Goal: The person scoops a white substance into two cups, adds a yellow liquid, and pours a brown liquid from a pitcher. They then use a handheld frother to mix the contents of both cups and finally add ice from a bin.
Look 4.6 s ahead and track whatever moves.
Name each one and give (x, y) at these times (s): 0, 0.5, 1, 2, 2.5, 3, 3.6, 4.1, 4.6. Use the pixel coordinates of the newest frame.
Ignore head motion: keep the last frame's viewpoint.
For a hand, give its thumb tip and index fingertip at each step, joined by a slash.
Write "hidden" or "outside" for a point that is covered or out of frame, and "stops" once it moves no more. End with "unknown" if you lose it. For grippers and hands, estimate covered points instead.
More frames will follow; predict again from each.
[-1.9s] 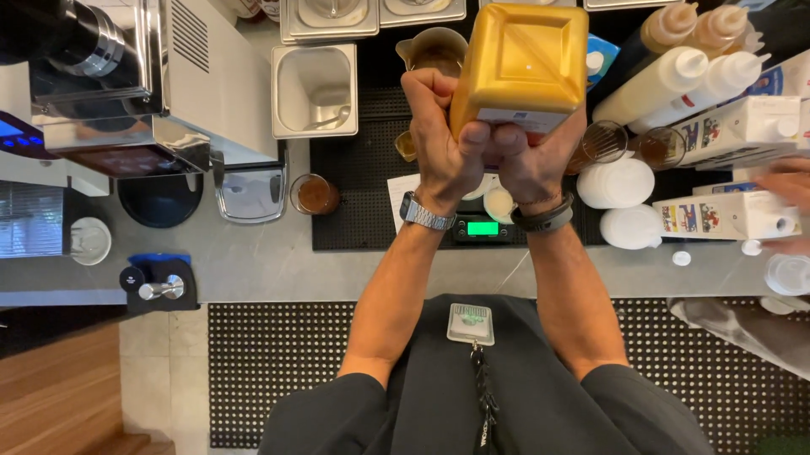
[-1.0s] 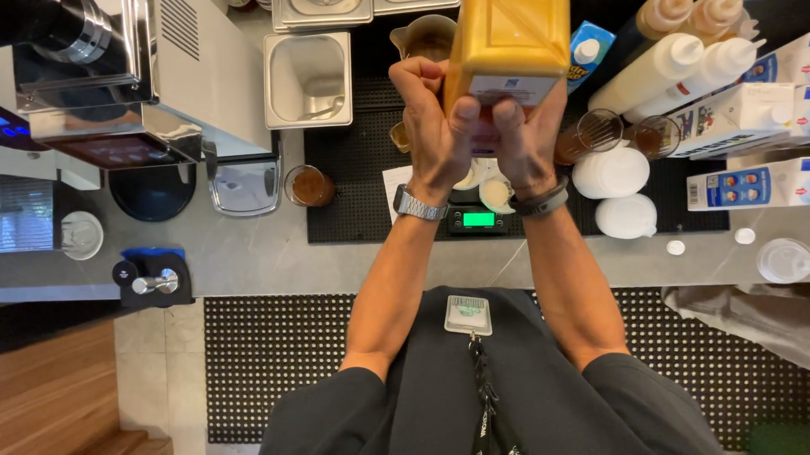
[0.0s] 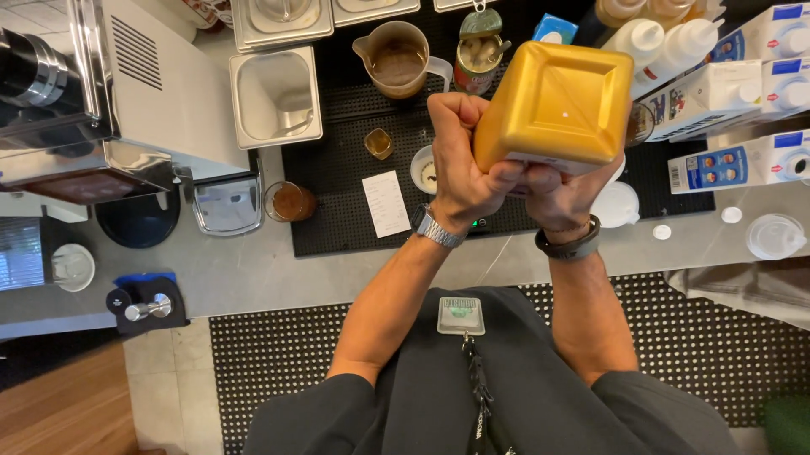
yellow sauce bottle: (553, 111) (548, 106) (549, 35) (575, 12) (617, 29) outside outside hidden hidden
left hand: (506, 177)/(470, 117) (508, 167)/(473, 111) (503, 84)/(462, 28) (528, 38)/(471, 11) (484, 68)/(478, 23) (596, 40)/outside outside unknown
right hand: (575, 174)/(588, 88) (642, 123)/(577, 78) (538, 69)/(546, 42) (571, 61)/outside (711, 15)/outside (660, 2)/outside outside (554, 221)/(545, 225) (483, 228)/(490, 225)

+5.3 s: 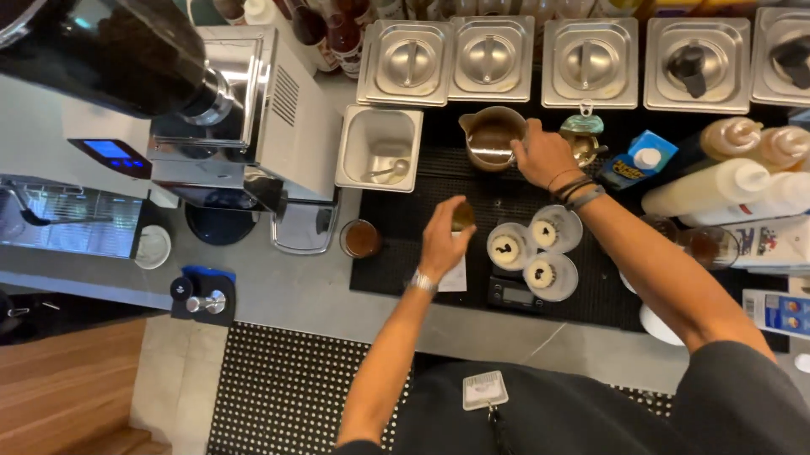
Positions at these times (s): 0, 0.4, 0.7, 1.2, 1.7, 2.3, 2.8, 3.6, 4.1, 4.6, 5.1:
plastic pitcher of brown liquid: (495, 138) (496, 140) (545, 149) (620, 228) (622, 235) (627, 243) (623, 250) (613, 262) (619, 279) (636, 286) (638, 306)
small measuring shot glass: (462, 216) (454, 248) (484, 225) (529, 231) (531, 239) (533, 238) (532, 240) (526, 246) (501, 252) (509, 250) (558, 282)
left hand: (473, 229)/(462, 199) (472, 262)/(444, 231) (498, 242)/(473, 205) (533, 251)/(523, 207) (537, 255)/(531, 212) (535, 256)/(527, 215) (532, 259)/(523, 218) (530, 265)/(522, 224) (476, 249)/(514, 238) (501, 263)/(515, 233) (558, 300)/(566, 264)
right hand: (516, 140)/(529, 129) (524, 136)/(526, 119) (595, 130)/(598, 117) (672, 194)/(669, 184) (668, 197)/(664, 186) (676, 203)/(673, 191) (672, 209)/(668, 197) (665, 236)/(663, 224) (674, 266)/(674, 259) (685, 268)/(685, 260) (682, 282)/(676, 268)

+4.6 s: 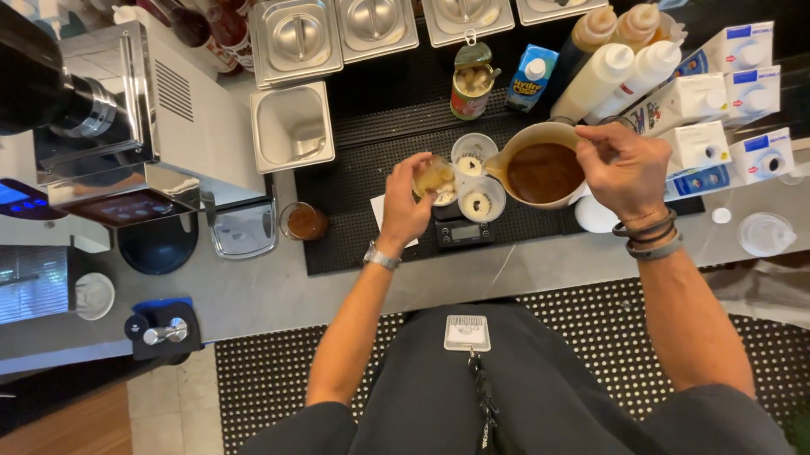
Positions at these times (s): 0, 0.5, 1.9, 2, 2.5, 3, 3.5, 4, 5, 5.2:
plastic pitcher of brown liquid: (544, 166) (549, 178) (562, 174) (562, 175) (563, 178) (575, 178) (549, 146) (543, 133) stops
small measuring shot glass: (434, 176) (486, 191) (487, 185) (487, 185) (485, 186) (479, 203) (481, 148) (478, 139) stops
left hand: (432, 192)/(435, 159) (493, 212)/(488, 173) (489, 207)/(482, 172) (489, 207)/(482, 172) (484, 205)/(481, 172) (454, 205)/(487, 185) (480, 171)/(480, 136) (475, 163)/(474, 128) stops
right hand: (581, 138)/(579, 131) (579, 148)/(571, 138) (598, 143)/(591, 131) (598, 144)/(591, 130) (605, 154)/(602, 143) (621, 161)/(622, 152) (588, 119)/(582, 110) (568, 100)/(562, 91) (574, 98)/(572, 90) (574, 98)/(572, 90)

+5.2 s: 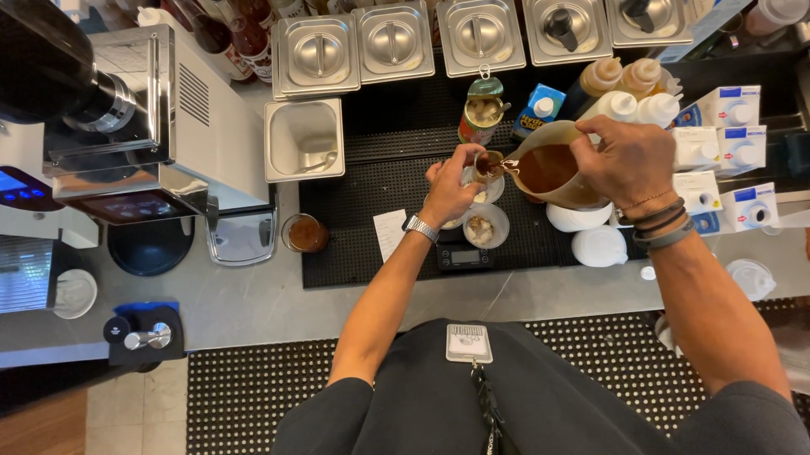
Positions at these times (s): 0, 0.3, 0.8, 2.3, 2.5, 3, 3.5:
plastic pitcher of brown liquid: (554, 163) (555, 163) (575, 163) (410, 104) stops
small measuring shot glass: (489, 166) (488, 166) (476, 162) (373, 135) stops
clear plastic cup: (451, 219) (451, 219) (451, 219) (451, 219) (445, 188) (442, 201) hidden
clear plastic cup: (486, 187) (486, 187) (486, 187) (486, 187) (478, 175) (475, 184) (550, 263)
clear plastic cup: (485, 226) (485, 226) (485, 226) (485, 226) (480, 223) (465, 224) (511, 299)
left hand: (482, 189)/(485, 156) (484, 188)/(485, 155) (451, 179)/(480, 154) (397, 164)/(386, 153) (459, 204)/(457, 191) (457, 209)/(460, 199) (522, 282)/(521, 274)
right hand: (582, 135)/(581, 127) (589, 135)/(585, 126) (626, 147)/(622, 135) (431, 104)/(437, 86) (497, 118)/(499, 141) (537, 287)/(532, 304) (619, 360)/(611, 382)

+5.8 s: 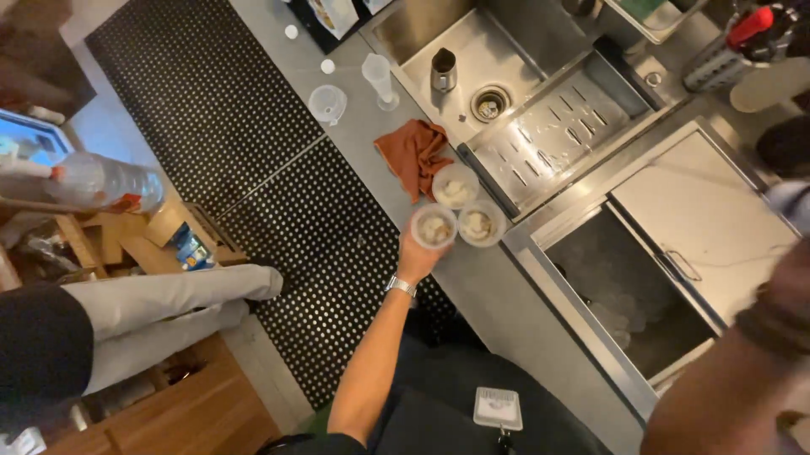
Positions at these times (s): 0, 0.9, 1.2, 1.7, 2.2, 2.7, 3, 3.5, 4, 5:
clear plastic cup: (481, 224) (471, 241) (472, 257) (505, 285) (502, 294) (490, 310) (490, 309) (495, 313) stops
clear plastic cup: (434, 227) (423, 233) (423, 233) (423, 233) (423, 233) (423, 233) (423, 233) (423, 233) (427, 242) (473, 271)
white corded handheld frother: hidden (516, 248) (524, 286) (547, 325) (547, 349) (533, 355) (527, 349) (554, 347) stops
left hand: (456, 240)/(428, 206) (484, 253)/(464, 230) (483, 274)/(464, 238) (495, 303)/(484, 263) (499, 271)/(501, 266) (480, 292)/(488, 276) (489, 283)/(493, 277) (475, 285)/(477, 272) (442, 264)/(417, 232) (493, 331)/(495, 298)

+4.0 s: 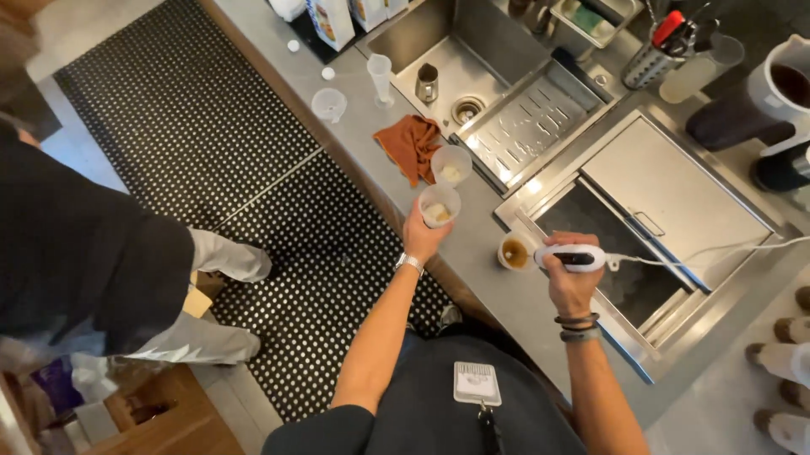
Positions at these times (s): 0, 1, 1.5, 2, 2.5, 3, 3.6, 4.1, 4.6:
clear plastic cup: (439, 206) (483, 229) (483, 229) (482, 225) (482, 221) (482, 225) (479, 225) (481, 215) (482, 218)
white corded handheld frother: (572, 258) (576, 257) (584, 254) (539, 226) (537, 218) (536, 223) (534, 231) (533, 228) (525, 221)
left hand: (456, 222)/(430, 197) (503, 287)/(500, 259) (448, 220)/(450, 217) (464, 217)/(463, 216) (470, 207)/(471, 204) (471, 211)/(468, 209) (461, 213)/(462, 210) (465, 213)/(466, 201) (469, 211)/(470, 199)
right hand: (544, 248)/(562, 244) (545, 246)/(563, 241) (555, 245)/(574, 240) (507, 222)/(531, 202) (504, 213)/(519, 207) (508, 214)/(525, 211) (504, 220)/(523, 218) (502, 215)/(519, 212) (495, 215)/(508, 208)

